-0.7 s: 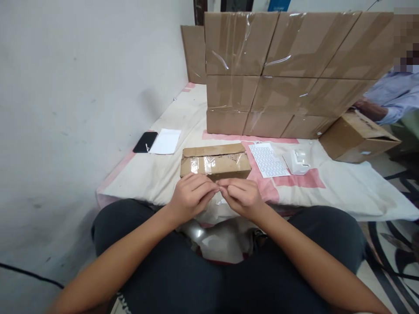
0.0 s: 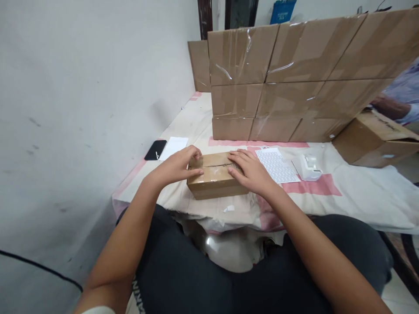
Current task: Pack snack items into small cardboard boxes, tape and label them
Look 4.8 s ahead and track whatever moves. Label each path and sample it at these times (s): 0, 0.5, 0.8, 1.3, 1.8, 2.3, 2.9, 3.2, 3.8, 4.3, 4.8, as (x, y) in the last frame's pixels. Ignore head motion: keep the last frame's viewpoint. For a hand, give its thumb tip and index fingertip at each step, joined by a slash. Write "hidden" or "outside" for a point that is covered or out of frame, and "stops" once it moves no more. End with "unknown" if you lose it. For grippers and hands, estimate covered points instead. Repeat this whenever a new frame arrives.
sheet of blue-bordered labels: (278, 165) (278, 165) (278, 165) (274, 159) (267, 166) (277, 181) (272, 187) (269, 188) (279, 180) (273, 179) (274, 177)
left hand: (203, 170)/(200, 161) (206, 168)/(202, 160) (205, 154)/(203, 156) (203, 158)/(202, 149) (273, 203)/(263, 189) (266, 196)/(261, 192) (271, 213)/(271, 198) (271, 212)/(269, 200) (266, 208)/(270, 199) (262, 206)/(260, 204) (264, 204)/(260, 204)
right hand: (229, 168)/(227, 159) (229, 168)/(227, 161) (267, 155)/(265, 149) (276, 173)/(285, 166) (277, 189)/(283, 172) (279, 197)/(276, 186) (280, 194)/(273, 206) (273, 204)/(262, 197) (275, 210)/(268, 189) (270, 208)/(262, 193) (269, 205)/(262, 185)

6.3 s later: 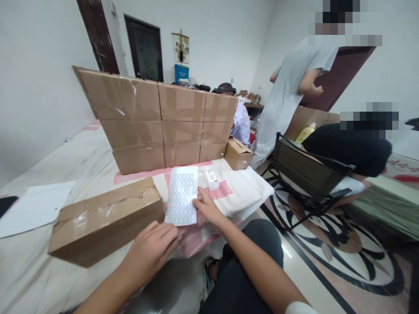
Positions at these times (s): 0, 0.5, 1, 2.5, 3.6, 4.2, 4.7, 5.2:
small taped cardboard box: (108, 220) (108, 220) (108, 220) (117, 218) (118, 224) (205, 146) (248, 165) (221, 156)
sheet of blue-bordered labels: (183, 195) (196, 192) stops
small label sticker: (179, 232) (172, 218) (170, 218) (168, 222) (162, 212) hidden hidden hidden
left hand: (175, 236)/(173, 243) (169, 226)/(172, 222) (166, 222)/(166, 218) (114, 211)/(115, 192) (114, 217)/(122, 197) (102, 212)/(100, 187) (123, 222)/(123, 217) (124, 208)/(125, 209)
right hand: (192, 203)/(188, 191) (179, 215)/(175, 208) (173, 219)/(173, 222) (168, 225)/(173, 227) (153, 235)/(154, 199) (211, 177)/(231, 153) (245, 178)/(265, 169) (191, 182)/(202, 185)

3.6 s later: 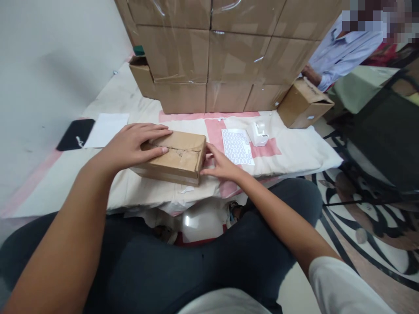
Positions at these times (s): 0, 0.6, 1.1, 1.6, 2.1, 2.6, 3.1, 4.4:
small taped cardboard box: (172, 156) (282, 72) (316, 118) (310, 111) stops
small cardboard box with torn flap: (142, 77) (142, 77) (142, 77) (142, 77) (143, 58) (153, 60) (148, 58) (94, 36)
green snack canister: (138, 50) (138, 50) (138, 50) (138, 50) (138, 50) (137, 45) (121, 61) (105, 71)
left hand: (166, 149)/(170, 133) (155, 143)/(150, 118) (171, 157)/(170, 153) (171, 145)/(172, 146) (157, 135)/(162, 139) (141, 53)/(131, 38) (126, 59)/(114, 54) (124, 76)/(100, 71)
right hand: (198, 174)/(199, 142) (274, 126)/(325, 90) (307, 140)/(348, 132) (237, 133)/(250, 137) (131, 77)/(142, 61) (147, 77)/(150, 71) (138, 77)/(150, 76) (106, 32)/(107, 37)

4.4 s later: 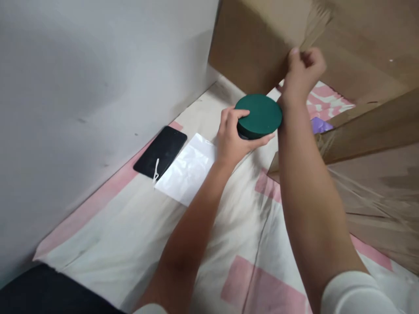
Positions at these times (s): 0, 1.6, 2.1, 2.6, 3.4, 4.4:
small cardboard box with torn flap: (268, 44) outside outside hidden hidden outside
green snack canister: (258, 120) hidden hidden hidden outside outside
right hand: (292, 49)/(283, 54) outside outside unknown

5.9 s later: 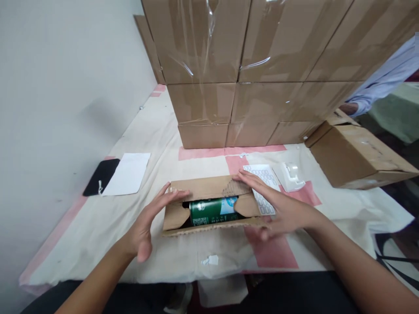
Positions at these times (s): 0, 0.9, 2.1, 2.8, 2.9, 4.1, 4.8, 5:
small cardboard box with torn flap: (213, 207) (203, 201) (194, 201) stops
left hand: (152, 251)/(177, 192) (185, 224)/(195, 209) (301, 188)/(292, 159) (298, 185)/(287, 159) stops
right hand: (256, 242)/(237, 177) (305, 151)/(299, 157) (317, 154)/(313, 161) (299, 181)/(297, 180) (298, 183)/(294, 179) (301, 182)/(295, 179) (290, 175)/(302, 181) (294, 175)/(306, 180)

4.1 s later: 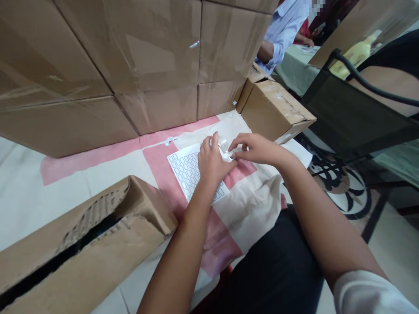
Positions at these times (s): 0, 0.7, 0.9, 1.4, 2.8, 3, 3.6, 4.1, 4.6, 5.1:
strip of clear tape: hidden hidden hidden (233, 156) (235, 162) (236, 163) (235, 161) (235, 161) (237, 164) (246, 172)
right hand: (235, 156)/(229, 154) (224, 151)/(235, 154) (228, 150)/(238, 152) (236, 154)/(249, 160) (236, 164)/(256, 172) (233, 165)/(252, 172) (231, 165)/(242, 172) (231, 167)/(240, 174) (236, 167)/(241, 177) (249, 177)/(257, 198)

